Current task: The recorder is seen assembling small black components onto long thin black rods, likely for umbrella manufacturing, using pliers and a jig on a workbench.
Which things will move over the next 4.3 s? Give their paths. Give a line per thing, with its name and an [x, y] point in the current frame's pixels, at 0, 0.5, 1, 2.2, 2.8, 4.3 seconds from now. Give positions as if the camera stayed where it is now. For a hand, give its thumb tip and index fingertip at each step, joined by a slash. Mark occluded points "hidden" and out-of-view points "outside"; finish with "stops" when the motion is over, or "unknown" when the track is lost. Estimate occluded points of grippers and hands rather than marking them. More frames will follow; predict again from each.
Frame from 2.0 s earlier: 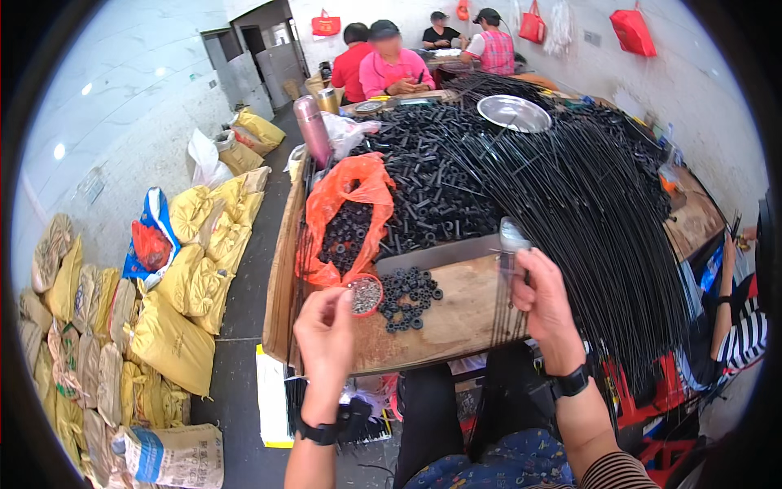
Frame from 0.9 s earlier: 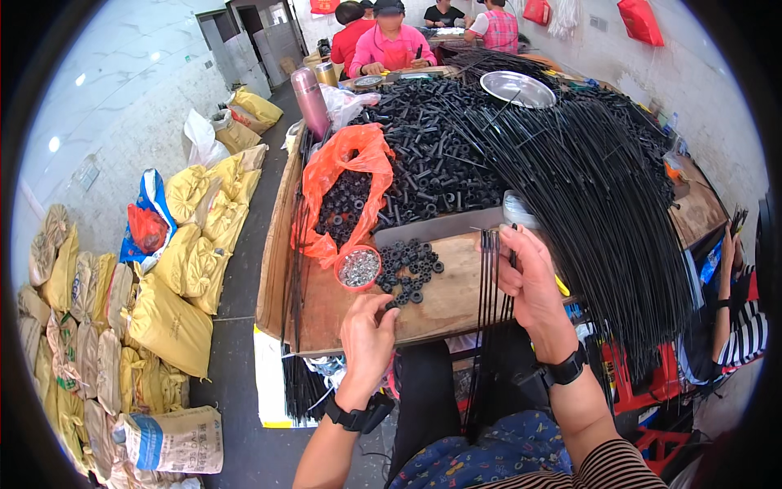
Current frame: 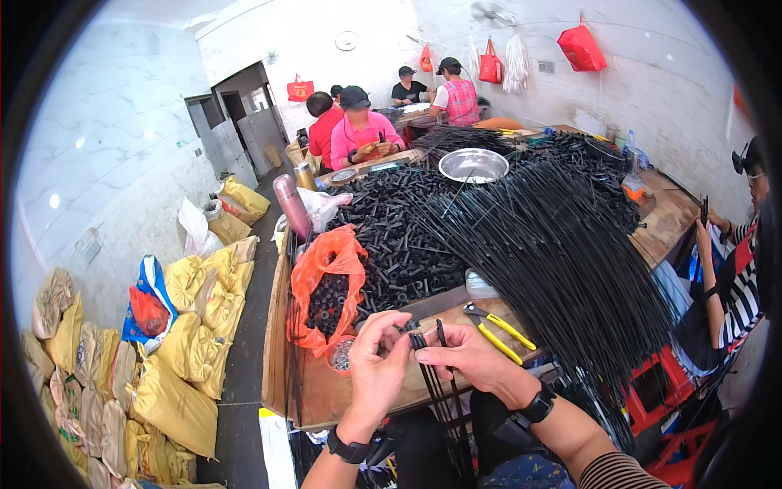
bundle of thin black umbrella ribs: [445, 397] [443, 396] [437, 399] [436, 405] [430, 408] [421, 407]
small black plastic ring: [409, 326] [416, 328] [411, 333] [407, 339] [396, 335] [397, 341]
left hand: [406, 338]/[410, 319] [410, 337]/[416, 321] [408, 344]/[411, 325] [395, 347]/[400, 328] [406, 344]/[402, 325] [407, 351]/[394, 317]
right hand: [420, 353]/[418, 351] [420, 352]/[417, 350] [414, 353]/[411, 352] [418, 368]/[419, 371] [415, 365]/[415, 370] [406, 375]/[418, 375]

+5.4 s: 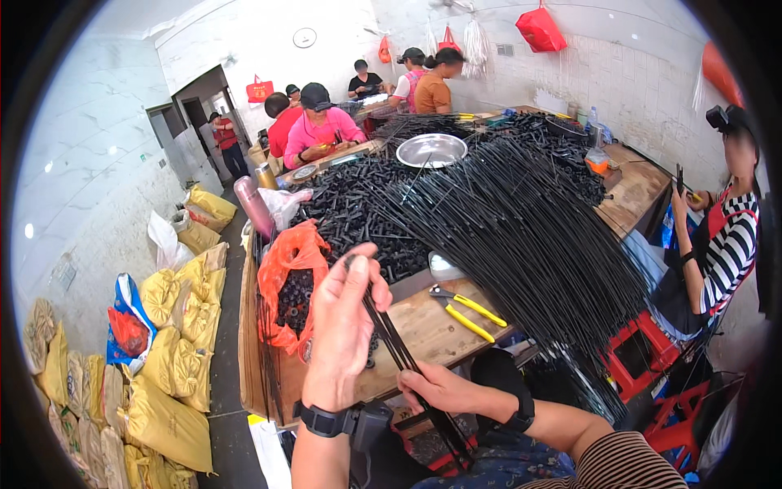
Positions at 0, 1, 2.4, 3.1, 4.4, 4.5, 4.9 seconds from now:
bundle of thin black umbrella ribs: [409, 363] [395, 385] [402, 388] [402, 392] [398, 394] stops
small black plastic ring: [354, 262] [358, 320] [377, 314] [377, 320] [370, 323] stops
yellow-handled pliers: [464, 309] [452, 310] [434, 313] [429, 333] [418, 334] stops
left hand: [362, 258]/[376, 249] [344, 310]/[373, 312] [365, 304]/[386, 299] [368, 307]/[387, 303] [357, 312]/[383, 312] stops
right hand: [402, 375]/[407, 391] [452, 323]/[457, 302] [433, 327]/[415, 295] [437, 355]/[435, 355] [432, 330]/[426, 349] [433, 328]/[427, 345] [431, 339]/[445, 369]

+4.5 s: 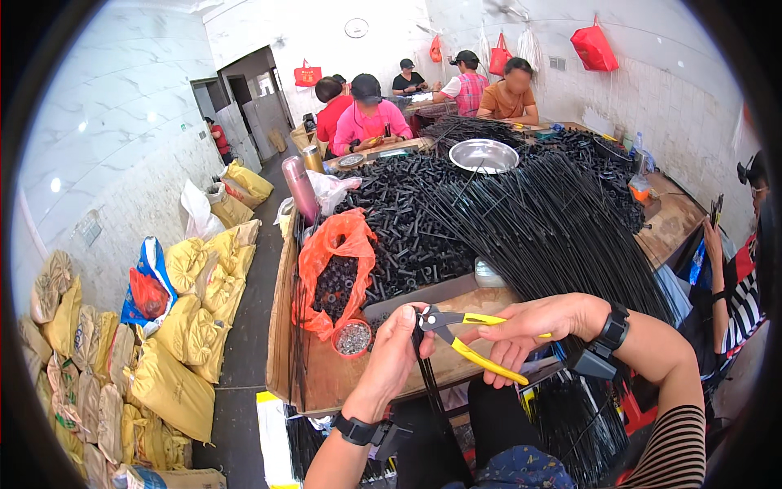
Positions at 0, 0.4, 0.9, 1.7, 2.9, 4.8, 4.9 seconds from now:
bundle of thin black umbrella ribs: [433, 392] [432, 391] [398, 395] [370, 396] [365, 399] [443, 368] [443, 375]
small black plastic ring: [415, 318] [415, 318] [362, 333] [340, 343] [332, 346] hidden hidden
yellow-handled pliers: [467, 335] [467, 339] [467, 344] [401, 336] [361, 308] [471, 306] [476, 304]
left hand: [407, 306]/[431, 310] [406, 310]/[431, 312] [346, 322]/[373, 318] [325, 338]/[350, 333] [320, 342]/[340, 338] [406, 273]/[426, 271] [413, 275]/[433, 274]
right hand: [480, 330]/[466, 347] [475, 341]/[482, 373] [470, 358]/[458, 367] [395, 351]/[400, 352] [360, 332]/[360, 322] [460, 324]/[460, 313] [467, 320]/[466, 307]

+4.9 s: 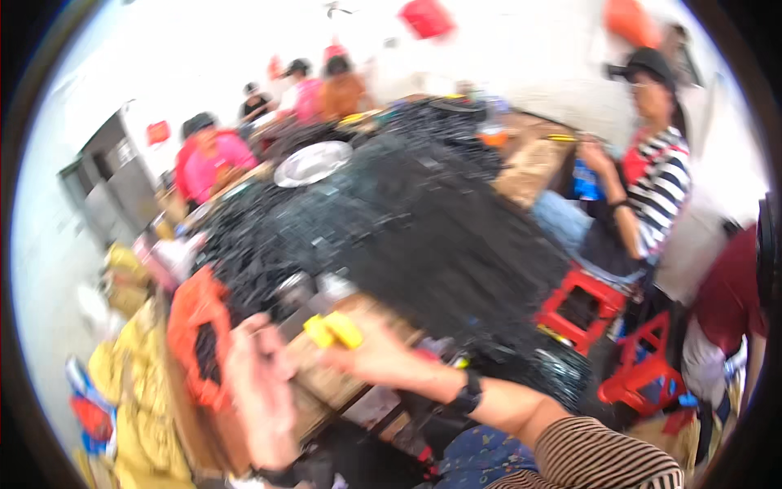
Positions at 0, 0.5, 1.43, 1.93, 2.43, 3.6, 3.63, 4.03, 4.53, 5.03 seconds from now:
bundle of thin black umbrella ribs: [320, 410] [340, 401] [355, 408] [353, 401] [335, 419] [329, 413] [328, 413] [328, 415] [339, 413] [338, 415]
small black plastic ring: hidden hidden [310, 331] [294, 341] [276, 352] [283, 344] [283, 343] [289, 344] [305, 344] [299, 349]
yellow-handled pliers: [329, 328] [336, 297] [335, 294] [342, 292] [347, 316] [343, 349] [342, 347] [343, 331] [361, 329] [357, 346]
left hand: [248, 328]/[271, 316] [246, 310]/[270, 303] [296, 326]/[319, 313] [296, 323]/[314, 311] [262, 348]/[287, 349] [263, 337]/[296, 325] [264, 336]/[296, 325] [270, 336]/[304, 330] [291, 338]/[320, 331] [282, 346]/[312, 337]
right hand: [325, 347]/[322, 334] [320, 321]/[317, 304] [320, 327]/[315, 308] [325, 314]/[322, 299] [361, 323]/[341, 314] [336, 353]/[347, 361] [336, 353]/[346, 358] [336, 338]/[353, 338] [353, 336]/[365, 338] [352, 353]/[350, 355]

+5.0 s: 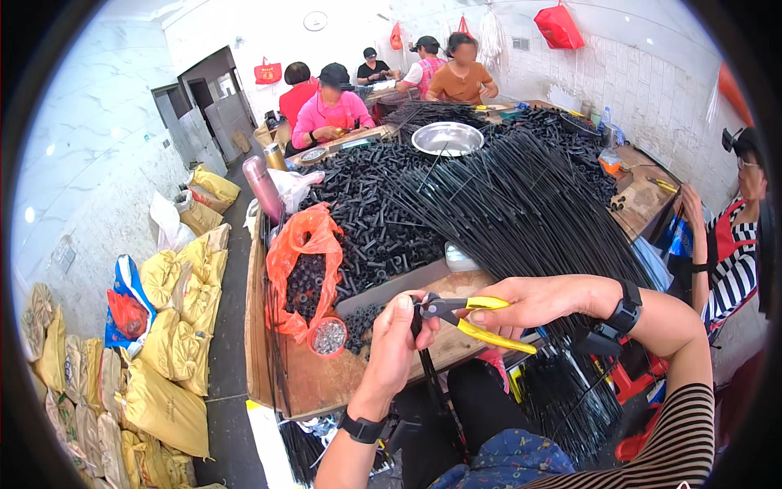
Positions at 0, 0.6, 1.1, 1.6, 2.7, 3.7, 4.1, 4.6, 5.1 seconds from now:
small black plastic ring: [415, 306] [416, 308] [418, 310] [418, 310] [419, 314] [414, 313] [415, 314] [407, 313] [402, 315]
yellow-handled pliers: [474, 317] [473, 319] [473, 323] [476, 322] [477, 325] [479, 322] [479, 318] [472, 332] [469, 333]
left hand: [402, 298]/[431, 297] [404, 299]/[428, 296] [405, 301]/[429, 298] [406, 303]/[429, 299] [407, 305]/[428, 302] [398, 304]/[430, 301] [400, 307]/[429, 300] [406, 310]/[419, 305] [386, 309]/[417, 308]
right hand: [473, 321]/[460, 324] [473, 318]/[466, 328] [473, 322]/[461, 331] [474, 325]/[467, 336] [473, 324]/[470, 339] [476, 329]/[477, 328] [478, 324]/[476, 321] [473, 349]/[481, 344] [464, 337]/[468, 339]

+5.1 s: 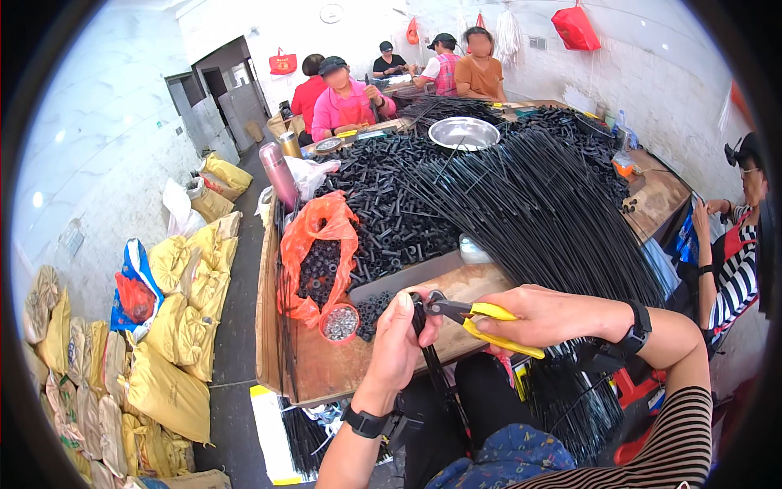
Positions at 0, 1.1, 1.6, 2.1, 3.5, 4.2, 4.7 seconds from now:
bundle of thin black umbrella ribs: [439, 374] [438, 372] [438, 372] [437, 373] [408, 382] [438, 379] [447, 372]
small black plastic ring: [417, 301] [423, 303] [424, 303] [422, 305] [377, 324] hidden hidden
yellow-handled pliers: [483, 320] [481, 316] [482, 317] [480, 321] [457, 289] [463, 267] [467, 263]
left hand: [401, 293]/[432, 294] [413, 295]/[433, 291] [414, 297]/[433, 291] [412, 299]/[433, 293] [364, 318]/[389, 314] [410, 285]/[429, 289] [421, 286]/[434, 283]
right hand: [479, 324]/[481, 327] [476, 319]/[479, 331] [478, 315]/[477, 333] [476, 323]/[474, 333] [467, 299]/[464, 285] [452, 291]/[454, 280] [447, 280]/[452, 265]

